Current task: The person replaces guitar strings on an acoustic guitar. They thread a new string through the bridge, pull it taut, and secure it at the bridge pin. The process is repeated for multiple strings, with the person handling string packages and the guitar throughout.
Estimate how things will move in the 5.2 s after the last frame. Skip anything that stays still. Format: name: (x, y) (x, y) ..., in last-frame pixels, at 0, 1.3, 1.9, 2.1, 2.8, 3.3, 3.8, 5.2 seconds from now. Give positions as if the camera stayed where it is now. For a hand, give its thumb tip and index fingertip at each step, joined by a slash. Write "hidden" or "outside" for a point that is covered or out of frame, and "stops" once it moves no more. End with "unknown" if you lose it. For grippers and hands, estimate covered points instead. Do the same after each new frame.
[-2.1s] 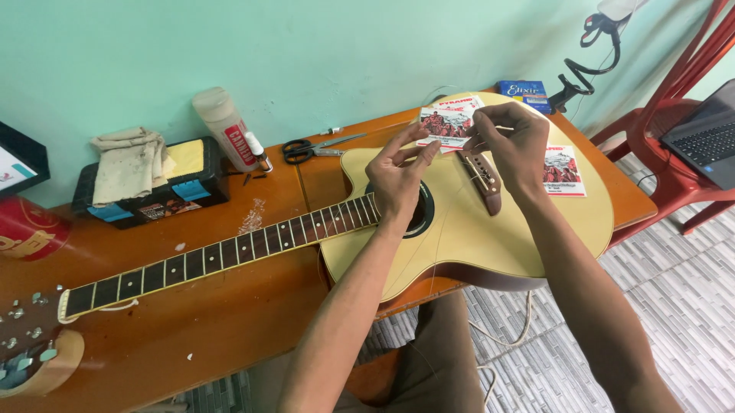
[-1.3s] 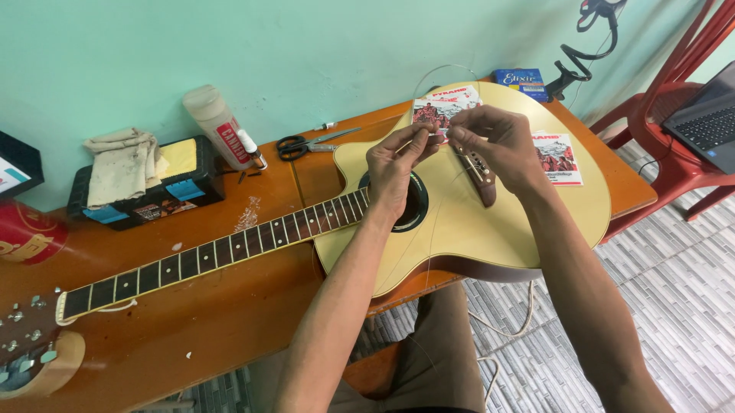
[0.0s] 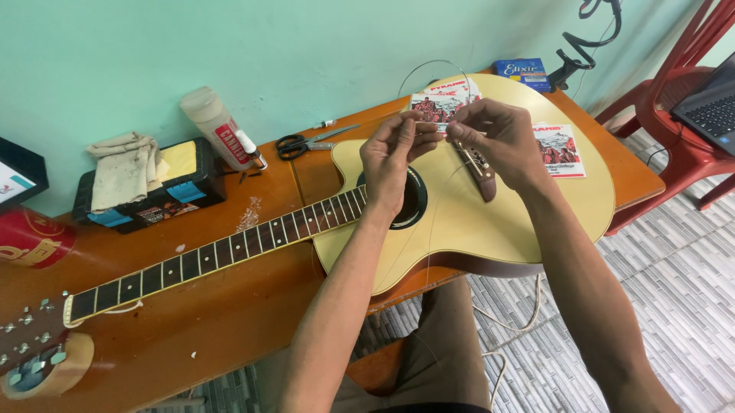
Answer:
thin metal guitar string: (439, 124) (450, 127) (452, 132) (447, 130) (444, 127) (447, 127) (442, 128) (456, 117)
left hand: (410, 121)/(422, 113) (435, 135)/(443, 126) (427, 131)/(428, 114) (420, 128)/(423, 114) (421, 128)/(424, 116) (420, 126)/(420, 108) (409, 133)/(418, 110) (397, 151)/(429, 110)
right hand: (449, 128)/(452, 121) (465, 109)/(461, 97) (473, 107)/(476, 83) (466, 113)/(471, 90) (469, 120)/(455, 116) (467, 109)/(469, 90) (464, 117)/(455, 107) (478, 100)/(481, 94)

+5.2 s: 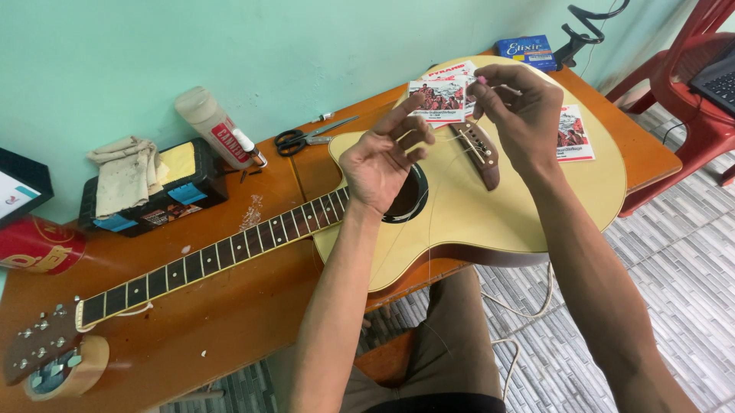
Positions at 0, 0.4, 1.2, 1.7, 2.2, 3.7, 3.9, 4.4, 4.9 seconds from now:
thin metal guitar string: (450, 103) (464, 116) (458, 110) (450, 105) (461, 108) (439, 95) (435, 104) (412, 126) (367, 100)
left hand: (389, 142)/(422, 98) (356, 108)/(435, 124) (406, 121)/(434, 120) (409, 117)/(438, 92) (395, 114)/(426, 108) (330, 83)/(318, 51) (320, 90)/(314, 53) (298, 82)/(316, 41) (176, 109)/(195, 67)
right hand: (472, 84)/(475, 77) (501, 76)/(506, 56) (485, 82)/(471, 61) (463, 107)/(464, 68) (510, 98)/(505, 66) (507, 92)/(497, 73) (510, 88)/(504, 90) (538, 73)/(470, 87) (557, 83)/(499, 77)

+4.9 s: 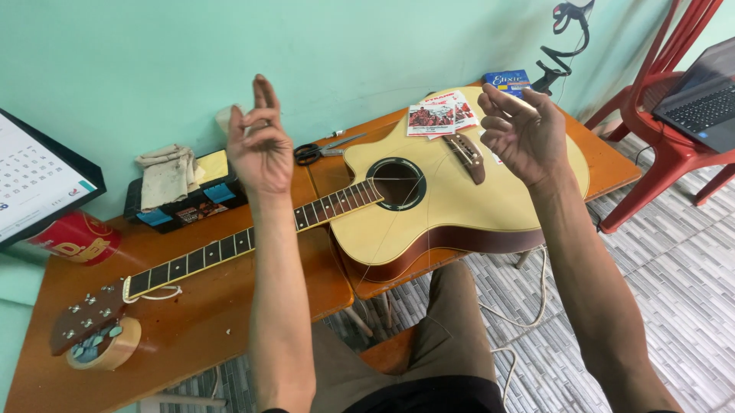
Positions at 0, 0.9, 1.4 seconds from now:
thin metal guitar string: (385, 106) (365, 116) (432, 122)
left hand: (235, 111)/(253, 79) (254, 126)/(266, 138) (373, 131)/(363, 59)
right hand: (526, 92)/(484, 89) (468, 111)/(464, 108) (466, 120)/(460, 121)

